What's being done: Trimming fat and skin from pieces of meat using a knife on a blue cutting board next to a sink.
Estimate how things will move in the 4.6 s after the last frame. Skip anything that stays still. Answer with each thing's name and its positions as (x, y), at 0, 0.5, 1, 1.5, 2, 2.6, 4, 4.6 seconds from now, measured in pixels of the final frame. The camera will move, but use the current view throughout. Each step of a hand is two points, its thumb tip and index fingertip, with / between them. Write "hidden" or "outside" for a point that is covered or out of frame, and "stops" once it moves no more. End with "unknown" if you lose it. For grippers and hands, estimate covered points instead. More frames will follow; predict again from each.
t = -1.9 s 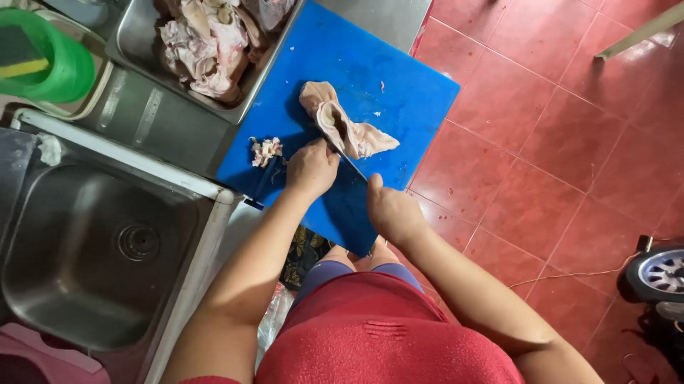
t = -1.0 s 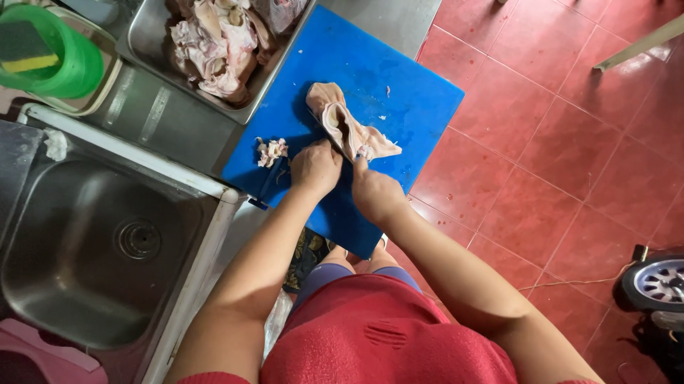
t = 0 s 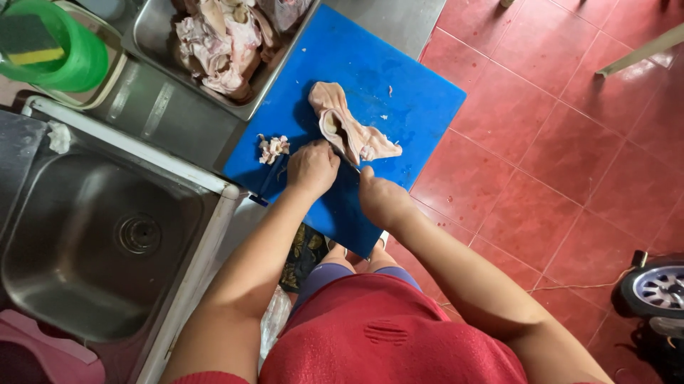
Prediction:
large kitchen knife: (358, 171) (372, 181) (400, 176) (411, 178) (416, 192) (419, 183) (411, 193) (399, 188)
piece of raw meat with pale skin: (349, 127) (351, 125) (355, 115) (359, 113) (359, 113) (376, 118) (362, 134) (368, 139)
small trimmed scrap of fat: hidden (320, 144) (299, 143) hidden hidden hidden hidden hidden
left hand: (333, 153)/(327, 154) (319, 151)/(324, 150) (300, 146)/(306, 145) (282, 149)/(274, 152) (281, 150)/(286, 141) (384, 111)/(396, 96) (368, 106)/(361, 115) (369, 113)/(360, 115)
right hand: (368, 189)/(372, 184) (373, 189)/(383, 187) (397, 178)/(409, 181) (406, 177)/(412, 182) (414, 193)/(423, 197) (416, 181)/(422, 182) (409, 196)/(416, 198) (396, 186)/(404, 190)

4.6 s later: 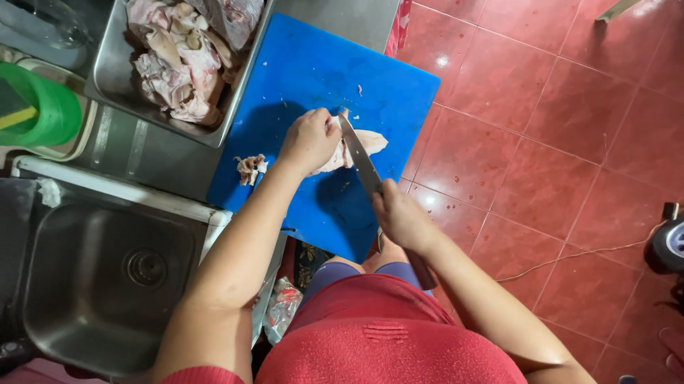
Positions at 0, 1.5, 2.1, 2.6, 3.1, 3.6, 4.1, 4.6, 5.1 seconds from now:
large kitchen knife: (377, 195) (388, 191) (388, 189) (372, 195) (352, 129) (365, 190) (387, 196) (387, 201) (391, 199)
left hand: (335, 123)/(328, 126) (336, 141)/(327, 123) (327, 127)/(323, 120) (335, 138)/(327, 125) (331, 141)/(333, 130) (328, 128)/(323, 123) (309, 109)/(311, 115) (330, 134)/(330, 130) (338, 129)/(343, 120)
right hand: (373, 194)/(384, 195) (383, 209)/(383, 179) (393, 203)/(386, 183) (375, 198)/(380, 206) (347, 137)/(354, 144) (361, 187)/(366, 198) (390, 201)/(386, 210) (389, 203)/(393, 212) (393, 201)/(395, 211)

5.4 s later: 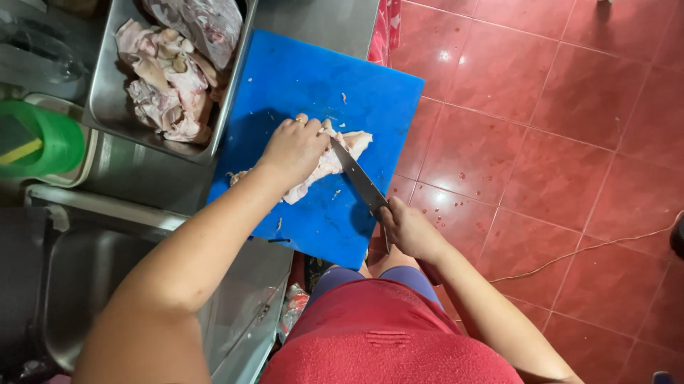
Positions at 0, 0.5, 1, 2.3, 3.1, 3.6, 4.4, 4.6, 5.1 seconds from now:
large kitchen knife: (379, 207) (381, 206) (384, 207) (376, 200) (378, 211) (368, 209) (355, 213) stops
piece of raw meat with pale skin: (327, 159) (326, 159) (321, 159) (314, 155) (314, 151) (314, 132) (305, 142) stops
left hand: (322, 143)/(326, 133) (319, 144)/(321, 138) (306, 148)/(303, 140) (308, 136)/(304, 132) (303, 136)/(299, 129) (297, 141)/(285, 129) (287, 158)/(278, 142) stops
right hand: (382, 210)/(387, 216) (382, 208)/(389, 215) (387, 209)/(388, 218) (377, 203)/(387, 208) (380, 215)/(382, 223) (369, 212)/(368, 219) (354, 215)/(357, 229) (353, 217)/(356, 228) (349, 212)/(359, 226)

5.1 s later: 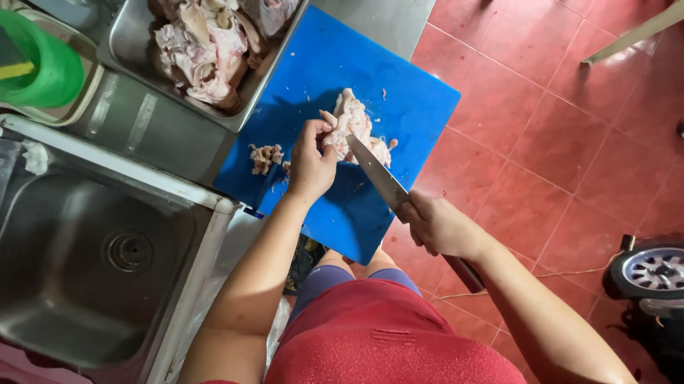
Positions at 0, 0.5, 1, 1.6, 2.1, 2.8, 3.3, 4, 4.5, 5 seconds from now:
large kitchen knife: (403, 205) (406, 204) (396, 212) (407, 208) (398, 193) (364, 164) (383, 190) (404, 205) (414, 195) (371, 197)
piece of raw meat with pale skin: (352, 129) (353, 132) (351, 131) (356, 134) (358, 134) (360, 131) (362, 146) (361, 150) (361, 115) (348, 130)
left hand: (331, 142)/(328, 127) (330, 142)/(326, 126) (338, 133)/(325, 117) (339, 136)/(334, 125) (340, 141)/(340, 130) (339, 137)/(338, 125) (340, 136)/(340, 127) (338, 139)/(337, 126) (337, 126)/(337, 106) (329, 155)/(319, 144)
right hand: (402, 203)/(404, 220) (403, 203)/(405, 208) (396, 217)/(398, 219) (409, 213)/(417, 217) (399, 202)/(411, 202) (377, 186)/(373, 179) (376, 182)/(374, 195) (402, 201)/(400, 217) (413, 186)/(403, 198) (364, 201)/(373, 206)

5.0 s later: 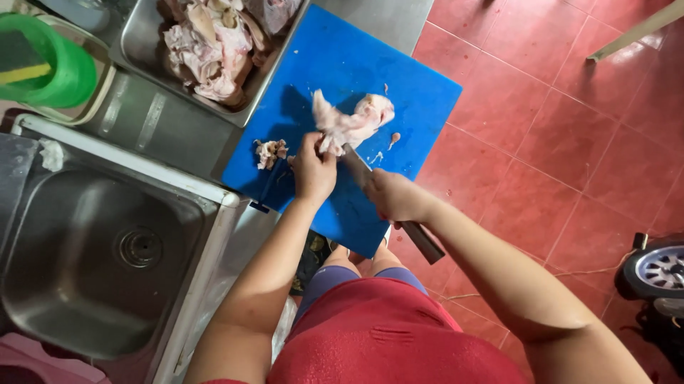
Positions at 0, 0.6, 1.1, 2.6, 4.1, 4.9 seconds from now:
large kitchen knife: (374, 187) (383, 171) (416, 171) (424, 185) (402, 160) (435, 189)
piece of raw meat with pale skin: (351, 122) (347, 110) (349, 101) (356, 100) (349, 101) (356, 91)
left hand: (332, 146)/(322, 136) (335, 139)/(319, 113) (338, 131)/(331, 117) (358, 135)/(351, 127) (352, 135)/(347, 131) (361, 123)/(349, 120)
right hand: (367, 190)/(375, 196) (382, 174)/(393, 179) (422, 181)/(430, 177) (427, 193)/(436, 193) (408, 170)/(417, 167) (437, 195)/(444, 200)

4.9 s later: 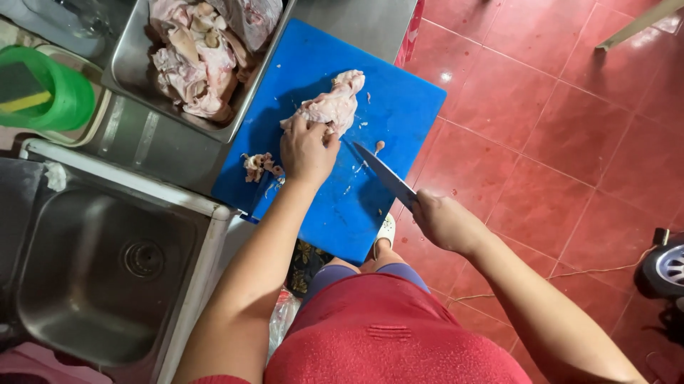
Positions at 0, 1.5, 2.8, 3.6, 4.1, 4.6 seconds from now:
large kitchen knife: (413, 201) (389, 188) (384, 195) (385, 190) (388, 188) (378, 178)
piece of raw meat with pale skin: (329, 107) (335, 125) stops
left hand: (337, 138)/(325, 135) (331, 157)/(327, 151) (328, 158)/(323, 150) (333, 157)/(324, 151) stops
right hand: (414, 206)/(422, 211) (389, 196)/(399, 195) (386, 206)/(396, 205) (386, 198)/(399, 196) (389, 197)/(399, 194) (390, 187)/(398, 187)

